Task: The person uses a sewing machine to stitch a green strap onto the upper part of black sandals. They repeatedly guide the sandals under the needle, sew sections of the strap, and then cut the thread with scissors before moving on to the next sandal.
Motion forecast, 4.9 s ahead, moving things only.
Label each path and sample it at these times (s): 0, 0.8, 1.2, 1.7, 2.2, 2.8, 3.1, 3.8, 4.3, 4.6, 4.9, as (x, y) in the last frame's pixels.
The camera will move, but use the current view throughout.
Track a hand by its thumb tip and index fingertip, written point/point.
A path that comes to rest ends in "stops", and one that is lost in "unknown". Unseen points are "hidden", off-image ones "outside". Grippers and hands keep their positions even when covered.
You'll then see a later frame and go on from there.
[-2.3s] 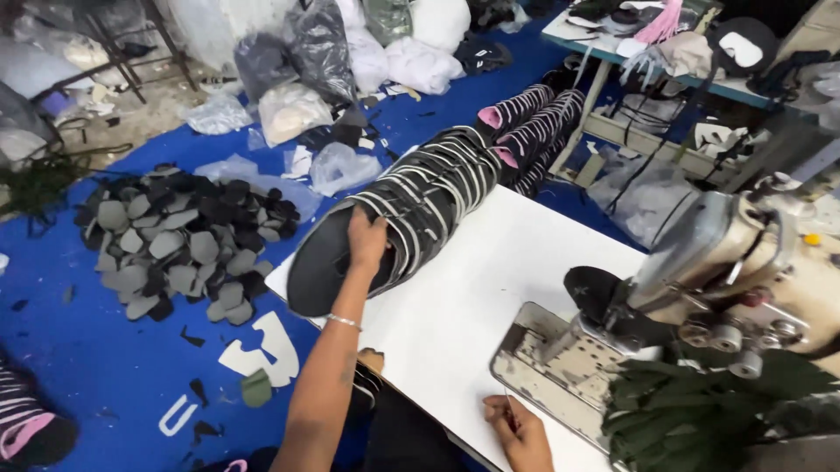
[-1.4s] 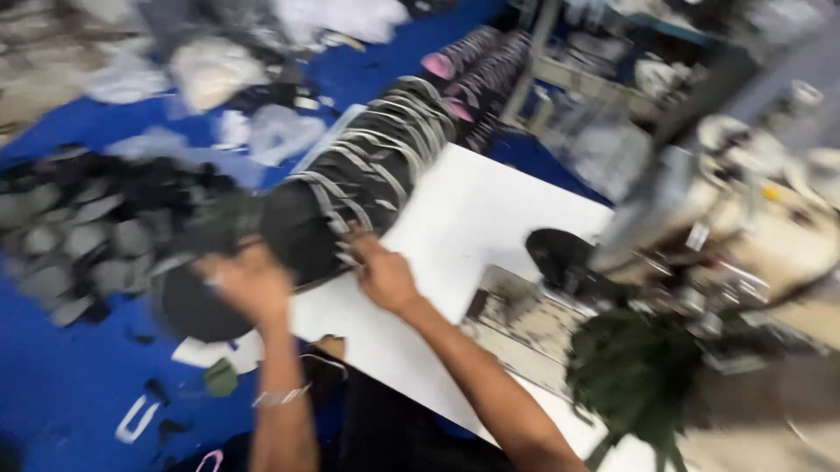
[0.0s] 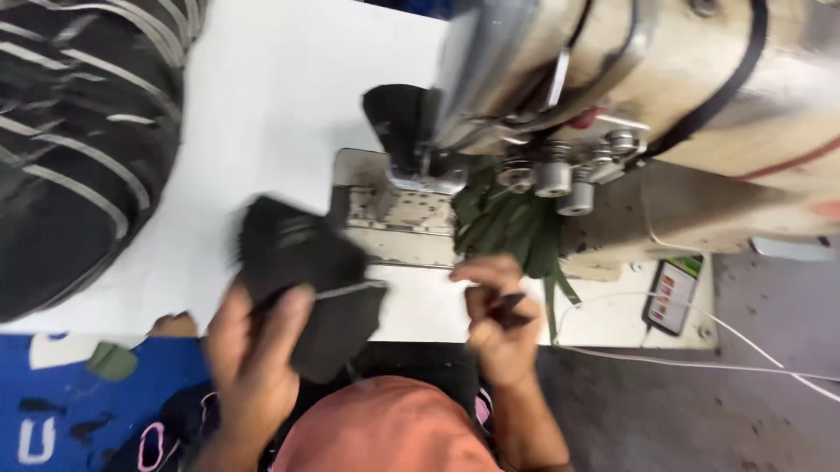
black sandal upper with zigzag seam: (310, 288) (363, 343) (380, 337) (346, 328) (345, 357) (382, 356) (382, 351) (399, 255) (401, 249) (390, 246) (390, 254)
green strap: hidden hidden hidden (439, 381) (363, 378) (381, 379) (378, 373) (402, 265) (403, 263) (395, 248) (395, 245)
small thread scissors: (509, 309) (542, 297) (558, 285) hidden hidden (449, 304) (447, 301) (474, 196) (474, 190) (538, 233) (624, 290)
left hand: (324, 305)/(320, 273) (400, 297)/(398, 259) (380, 315)/(380, 298) (337, 292)/(354, 262) (359, 327)/(367, 284) (376, 315)/(372, 294) (373, 304)/(372, 294) (405, 198)/(403, 185) (407, 187)/(401, 177) (403, 187)/(391, 177) (398, 195)/(389, 168)
right hand: (445, 329)/(447, 281) (525, 298)/(530, 281) (548, 289)/(562, 288) (442, 343)/(443, 334) (423, 318)/(428, 289) (404, 314)/(412, 310) (401, 308)/(412, 309) (424, 203)/(447, 197) (427, 192)/(459, 180) (687, 243)/(750, 258) (570, 260)/(660, 233)

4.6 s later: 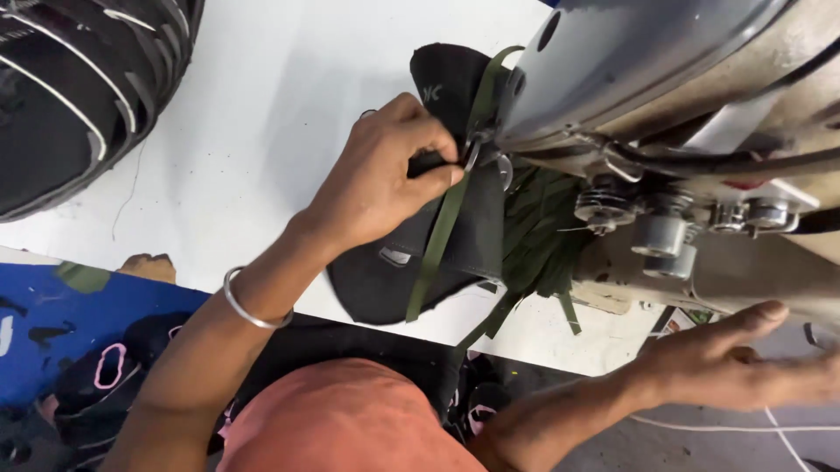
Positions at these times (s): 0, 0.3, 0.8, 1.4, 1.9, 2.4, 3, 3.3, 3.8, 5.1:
black sandal upper with zigzag seam: (430, 243) (431, 253) (440, 252) (439, 218) (443, 241) (430, 244) (516, 224) (509, 216) (504, 212) (473, 97)
green strap: (436, 245) (438, 243) (436, 188) (458, 255) (467, 255) (440, 247) (511, 169) (507, 158) (531, 166) hidden
black sandal upper with green loop: (455, 83) (455, 83) (455, 83) (455, 83) (455, 83) (455, 83) (455, 83) (455, 83) (410, 76) (428, 18)
small thread scissors: (597, 258) (686, 347) (503, 272) (495, 256) (492, 256) (489, 257) (523, 279) (541, 291) (573, 312) (569, 209)
left hand: (459, 177)/(448, 163) (453, 186)/(450, 153) (446, 232)/(451, 226) (448, 240)/(461, 222) (446, 231)/(467, 213) (421, 272)/(432, 261) (474, 187)/(469, 151) (474, 171)/(466, 137) (392, 31)/outside (467, 165)/(477, 125)
right hand: (754, 301)/(816, 331) (630, 299)/(746, 295) (505, 258)/(494, 196) (505, 256)/(495, 177) (511, 279)/(525, 221) (464, 213)/(519, 186) (531, 173)/(541, 147) (528, 165)/(539, 137) (608, 334)/(558, 281) (534, 174)/(587, 151)

